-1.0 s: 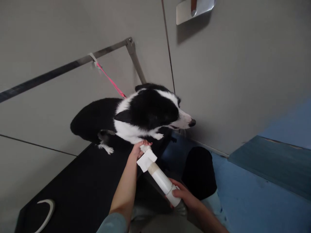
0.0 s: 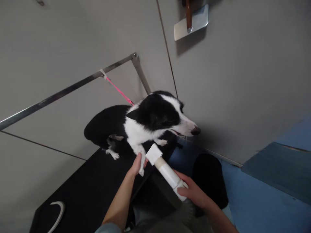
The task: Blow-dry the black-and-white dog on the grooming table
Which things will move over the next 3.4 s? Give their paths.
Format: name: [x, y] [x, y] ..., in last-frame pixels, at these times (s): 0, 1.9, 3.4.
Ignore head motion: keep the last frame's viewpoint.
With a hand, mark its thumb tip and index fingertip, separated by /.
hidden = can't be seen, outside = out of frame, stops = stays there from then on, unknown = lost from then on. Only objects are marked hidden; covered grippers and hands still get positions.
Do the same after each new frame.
white dryer nozzle with grey hose: [168, 173] [173, 163] [150, 172]
left hand: [140, 150]/[147, 158] [148, 171]/[149, 178] unknown
right hand: [178, 192]/[170, 171] [176, 168]/[173, 166] [162, 189]/[151, 170]

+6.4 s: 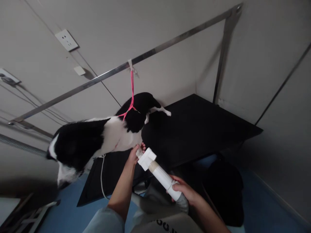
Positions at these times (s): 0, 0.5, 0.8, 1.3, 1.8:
white dryer nozzle with grey hose: [162, 176] [161, 176] [162, 176] [167, 177] [169, 181]
black-and-white dog: [111, 135] [117, 132] [120, 131] [119, 138] [119, 139]
right hand: [173, 187]/[166, 176] [172, 186]/[166, 175] [173, 187]/[167, 176] [177, 190]/[172, 179] [182, 195]/[176, 184]

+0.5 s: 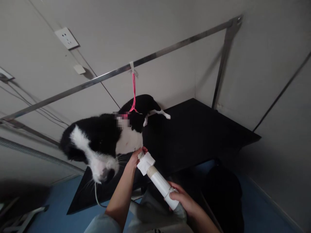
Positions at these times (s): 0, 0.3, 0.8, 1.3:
white dryer nozzle with grey hose: [159, 182] [161, 182] [165, 183] [168, 187]
black-and-white dog: [115, 134] [118, 133] [117, 141] [117, 141]
right hand: [171, 194]/[165, 181] [171, 195]/[165, 182] [176, 197]/[170, 185] [181, 204]/[174, 190]

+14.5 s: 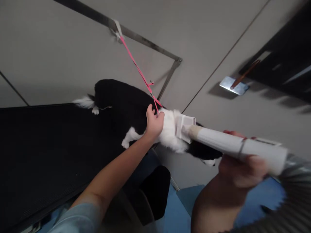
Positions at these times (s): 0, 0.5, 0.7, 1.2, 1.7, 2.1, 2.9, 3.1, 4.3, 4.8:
white dryer nozzle with grey hose: [228, 144] [222, 142] [218, 141] [212, 139] [222, 140] [231, 141] [239, 133] [222, 137] [236, 117] [228, 112]
black-and-white dog: [141, 116] [139, 114] [139, 114] [139, 114] [137, 115] [138, 113] [138, 118] [140, 116] [132, 109] [132, 109]
left hand: [162, 113]/[156, 104] [155, 113]/[156, 111] [154, 113]/[154, 112] [152, 117]/[154, 112] [154, 138]/[148, 123] [165, 132]/[167, 125] [177, 141]/[176, 127] [187, 139]/[194, 124] [158, 102]/[155, 109] [157, 104]/[155, 112]

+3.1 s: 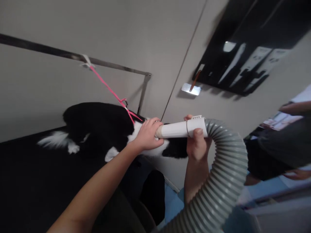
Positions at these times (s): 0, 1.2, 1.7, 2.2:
white dryer nozzle with grey hose: [179, 129] [187, 113] [179, 111] [186, 110]
black-and-white dog: [117, 128] [112, 123] stops
left hand: [162, 138]/[165, 124] [133, 112]/[133, 118] [133, 114]/[133, 121] [137, 115]/[136, 121]
right hand: [193, 126]/[196, 120] [195, 109]/[191, 112] [188, 104]/[188, 112] [193, 101]/[195, 110]

